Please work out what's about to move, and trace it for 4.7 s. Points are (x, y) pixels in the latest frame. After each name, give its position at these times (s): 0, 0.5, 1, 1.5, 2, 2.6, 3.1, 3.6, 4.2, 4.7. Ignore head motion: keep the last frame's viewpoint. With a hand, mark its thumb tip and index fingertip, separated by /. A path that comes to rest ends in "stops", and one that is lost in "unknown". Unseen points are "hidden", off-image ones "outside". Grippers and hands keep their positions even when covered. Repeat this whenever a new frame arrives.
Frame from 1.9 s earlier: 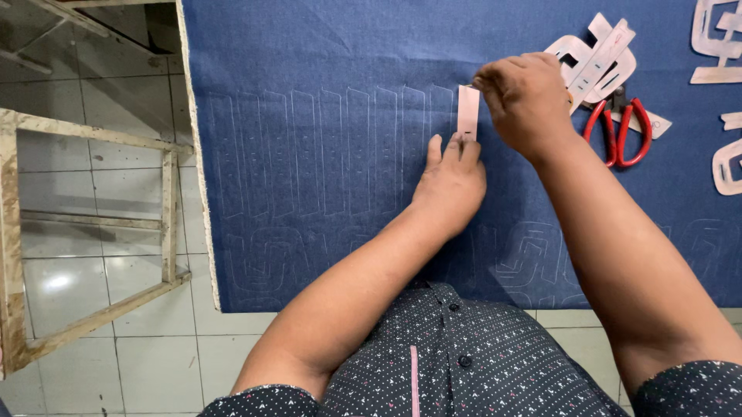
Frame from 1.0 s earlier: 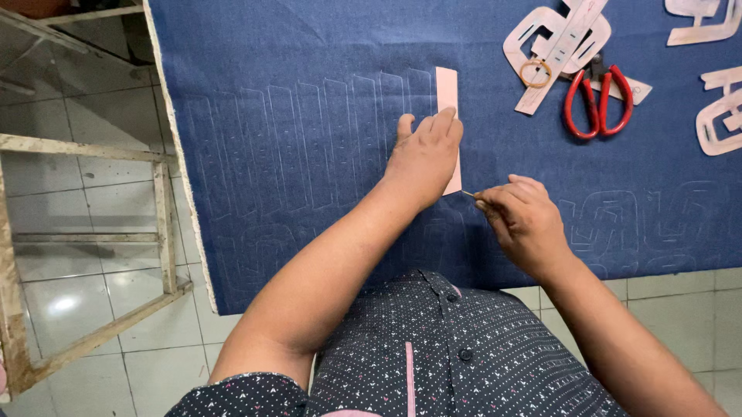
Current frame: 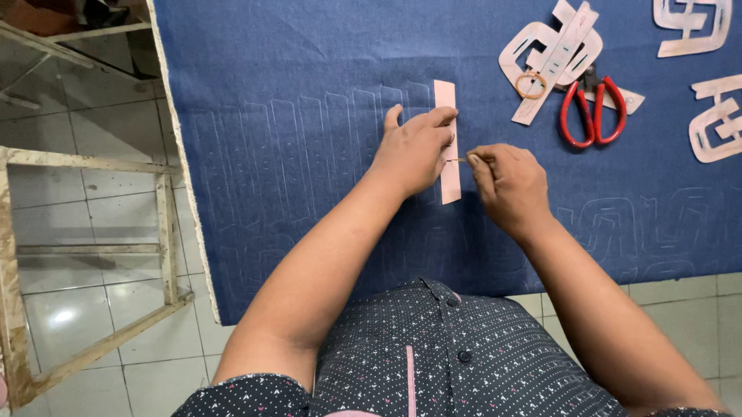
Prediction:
pink slotted strip template: (450, 142) (449, 143) (447, 142) (447, 142) (454, 143) (467, 141) (467, 140) (466, 135) (469, 122) (471, 131)
thin marking pen: (466, 159) (468, 149) (467, 139) (457, 128) hidden hidden hidden (491, 108) (468, 79) (491, 84)
left hand: (442, 153)/(447, 147) (441, 158)/(444, 146) (441, 163)/(437, 156) (442, 162)/(439, 152) (449, 179)/(451, 134) (459, 177)/(464, 130) (462, 188)/(463, 131) (469, 172)/(457, 135) (479, 164)/(474, 141) (472, 169)/(473, 147)
right hand: (471, 158)/(475, 155) (473, 151)/(476, 146) (471, 140)/(473, 136) (459, 129)/(461, 125) (486, 190)/(488, 160) (476, 201)/(478, 164) (475, 202)/(478, 164) (492, 112)/(493, 101) (468, 75)/(471, 74) (492, 85)/(495, 83)

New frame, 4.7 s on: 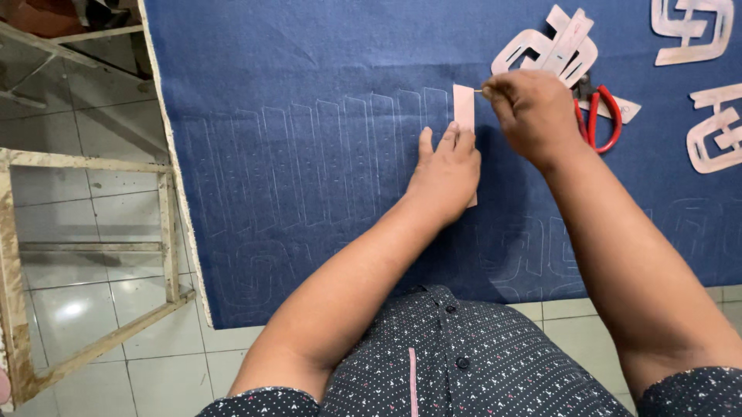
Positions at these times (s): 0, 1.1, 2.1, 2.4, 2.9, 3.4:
thin marking pen: (485, 90) (469, 214) (484, 170) (486, 156) (475, 148) (467, 134)
left hand: (467, 176)/(468, 153) (454, 177)/(465, 139) (454, 170)/(459, 144) stops
right hand: (486, 92)/(489, 90) (471, 221)/(472, 215) (486, 173)/(491, 170) (487, 160)/(490, 155) (479, 150)/(482, 146) (475, 138)/(476, 134)

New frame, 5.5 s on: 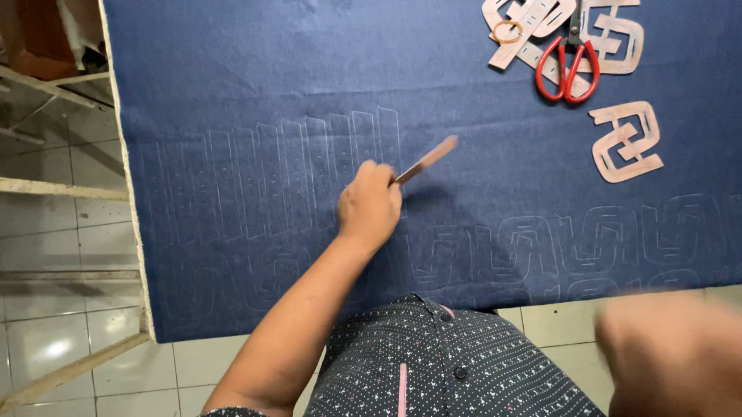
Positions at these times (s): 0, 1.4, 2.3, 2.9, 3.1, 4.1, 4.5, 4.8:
pink slotted strip template: (420, 166) (420, 160) (423, 159) (425, 156) (425, 151) (426, 160) stops
thin marking pen: hidden hidden hidden hidden (416, 100) (446, 214) (441, 219) (430, 224)
left hand: (393, 185)/(390, 181) (415, 205)/(416, 164) (420, 207)/(425, 177) (434, 198)/(429, 180) (433, 192)/(432, 180) (419, 186)/(424, 149) (421, 202)/(427, 151) (421, 184)/(426, 153)
right hand: (638, 352)/(644, 319) (430, 217)/(432, 180) (448, 161)/(448, 150) (420, 136)/(422, 134) (420, 99)/(420, 98) (451, 226)/(451, 219) (447, 231)/(446, 225) (437, 233)/(434, 225)

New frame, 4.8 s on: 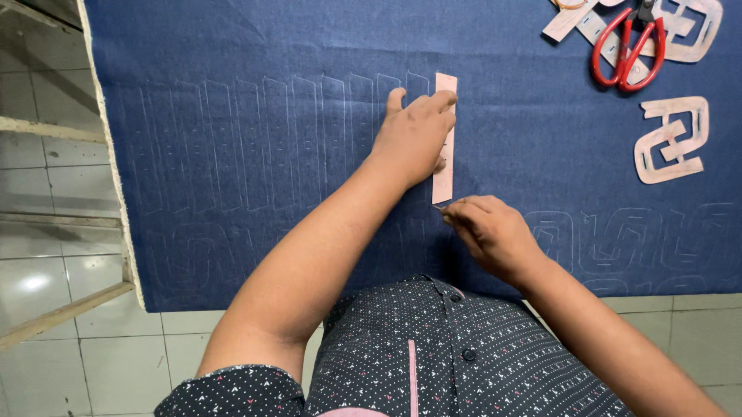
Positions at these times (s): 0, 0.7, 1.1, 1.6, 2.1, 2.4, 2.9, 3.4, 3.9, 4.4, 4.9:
pink slotted strip template: (446, 139) (445, 140) (443, 139) (442, 140) (441, 140) (440, 139) (464, 139) (465, 140) (465, 140) (466, 140) (466, 132)
thin marking pen: (444, 210) (464, 161) (461, 149) (455, 142) (454, 123) hidden hidden hidden hidden (493, 144) (485, 108)
left hand: (436, 163)/(447, 129) (435, 157)/(441, 137) (435, 161)/(436, 136) (433, 163)/(429, 141) (431, 163)/(430, 139) (429, 176)/(432, 137) (455, 185)/(458, 130) (456, 186)/(462, 134) (454, 187)/(466, 145) (457, 180)/(465, 159) (469, 178)/(465, 169)
right hand: (451, 220)/(449, 211) (466, 163)/(470, 159) (464, 153)/(465, 148) (459, 146)/(462, 139) (461, 128)/(461, 122) (489, 170)/(483, 154) (470, 200)/(475, 162) (471, 199)/(475, 163) (471, 199)/(474, 163) (492, 160)/(489, 139) (465, 138)/(468, 134)

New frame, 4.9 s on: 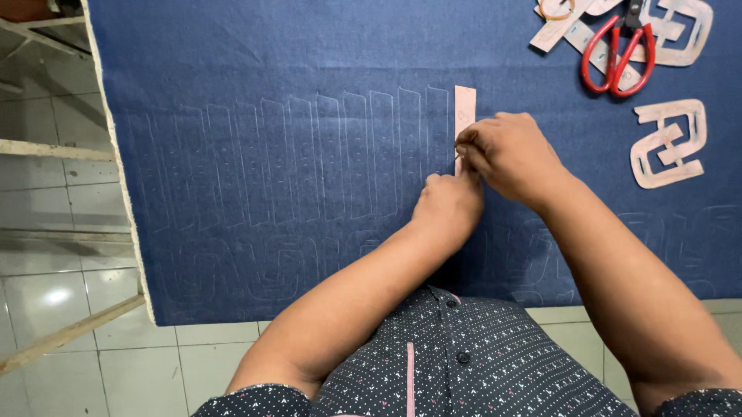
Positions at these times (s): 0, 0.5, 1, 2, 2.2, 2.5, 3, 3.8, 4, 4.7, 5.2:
thin marking pen: (479, 119) (469, 84) (482, 165) (470, 210) (476, 194) (485, 172) (479, 159) (472, 153) (487, 139) (511, 186) (506, 190)
left hand: (468, 186)/(464, 177) (469, 180)/(468, 171) (459, 176)/(465, 163) (455, 160)/(462, 150) (456, 148)/(460, 153) (456, 163)/(462, 151) (457, 162)/(455, 153) (457, 164)/(451, 158) (455, 162)/(451, 158) (447, 175)/(451, 140) (472, 182)/(472, 133)
right hand: (460, 148)/(464, 144) (472, 83)/(476, 83) (488, 172)/(488, 166) (473, 215)/(469, 206) (469, 168)/(469, 161) (489, 172)/(489, 167) (484, 164)/(483, 157) (477, 156)/(477, 150) (486, 141)/(483, 134) (512, 192)/(503, 177) (490, 207)/(494, 171)

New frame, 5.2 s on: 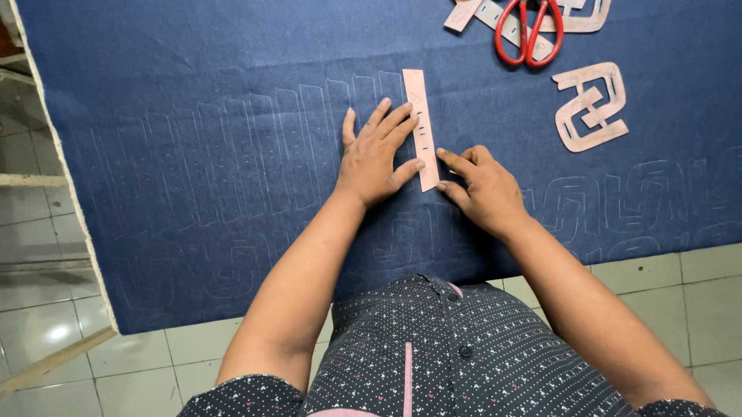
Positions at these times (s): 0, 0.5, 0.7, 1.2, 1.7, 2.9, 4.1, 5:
thin marking pen: (455, 170) (450, 175) (451, 167) (454, 146) (457, 124) (439, 68) (435, 195) (446, 148)
left hand: (422, 166)/(415, 119) (420, 169)/(420, 124) (425, 172)/(424, 127) (424, 170)/(424, 127) (425, 161)/(426, 139) (436, 162)/(434, 141) (424, 163)/(433, 108) (420, 150)/(425, 138)
right hand: (441, 188)/(440, 153) (438, 190)/(436, 152) (439, 190)/(437, 152) (439, 189)/(437, 152) (459, 137)/(457, 125) (440, 63)/(444, 61) (439, 201)/(441, 197) (446, 152)/(450, 149)

